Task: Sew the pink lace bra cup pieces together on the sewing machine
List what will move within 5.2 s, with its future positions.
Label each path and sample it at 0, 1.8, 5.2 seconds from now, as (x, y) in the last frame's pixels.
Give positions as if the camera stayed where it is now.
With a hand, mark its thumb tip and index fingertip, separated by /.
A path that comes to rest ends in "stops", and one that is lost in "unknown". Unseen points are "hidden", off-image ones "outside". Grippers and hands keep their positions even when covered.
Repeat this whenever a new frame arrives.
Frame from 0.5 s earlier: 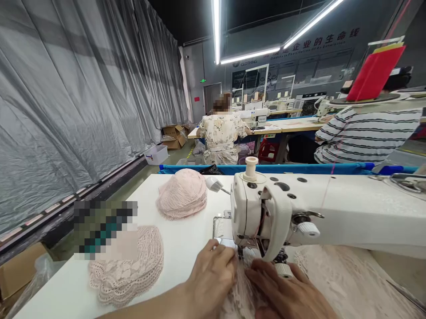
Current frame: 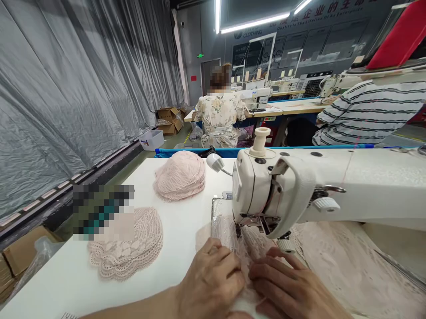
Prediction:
pink lace bra cup: (238, 251) (232, 234) outside
left hand: (267, 311)/(240, 283) (241, 257)/(239, 257) outside
right hand: (265, 304)/(254, 293) (252, 286)/(246, 248) unknown

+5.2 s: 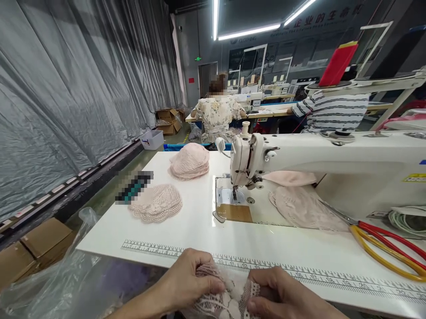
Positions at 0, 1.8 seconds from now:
pink lace bra cup: (226, 297) (204, 206)
left hand: (225, 291)/(215, 288) (231, 203)/(230, 208)
right hand: (247, 308)/(258, 311) (242, 208)/(228, 193)

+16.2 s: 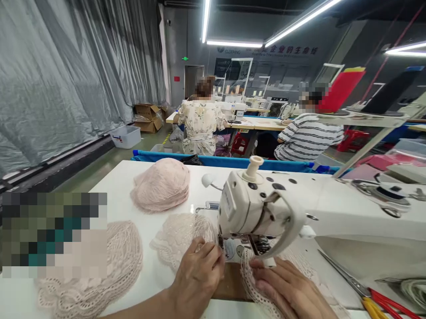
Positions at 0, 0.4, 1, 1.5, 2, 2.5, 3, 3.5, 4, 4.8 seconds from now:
long pink lace panel: (290, 275) (265, 267) (264, 261) (268, 265) (270, 266) (271, 265) stops
right hand: (262, 280)/(255, 288) (242, 264)/(231, 258) (242, 274)/(230, 255) (242, 266)/(233, 254) (237, 264)/(234, 252) (234, 267)/(231, 253) (243, 266)/(233, 255) (241, 268)/(233, 254) (240, 267)/(233, 252) (241, 261)/(232, 251)

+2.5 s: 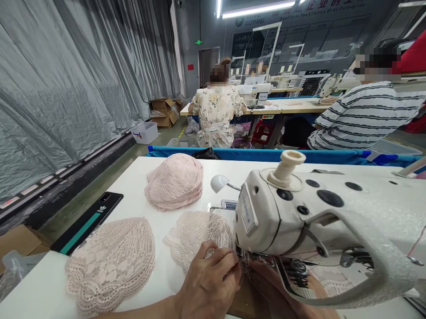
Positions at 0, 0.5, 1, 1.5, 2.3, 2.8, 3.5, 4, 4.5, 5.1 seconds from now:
left hand: (241, 273)/(245, 273) (245, 279)/(245, 270) (245, 279)/(244, 269) (242, 272)/(243, 273) (245, 272)/(244, 273) (231, 272)/(238, 274) (230, 264)/(228, 279) (237, 270)/(243, 275) (241, 272)/(246, 268) (241, 271)/(245, 269)
right hand: (255, 277)/(251, 260) (266, 278)/(253, 264) (264, 280)/(254, 262) (263, 278)/(254, 259) (264, 271)/(252, 257) (263, 280)/(245, 265) (254, 285)/(242, 279) (256, 283)/(241, 281) (264, 280)/(254, 273) (266, 282)/(255, 276)

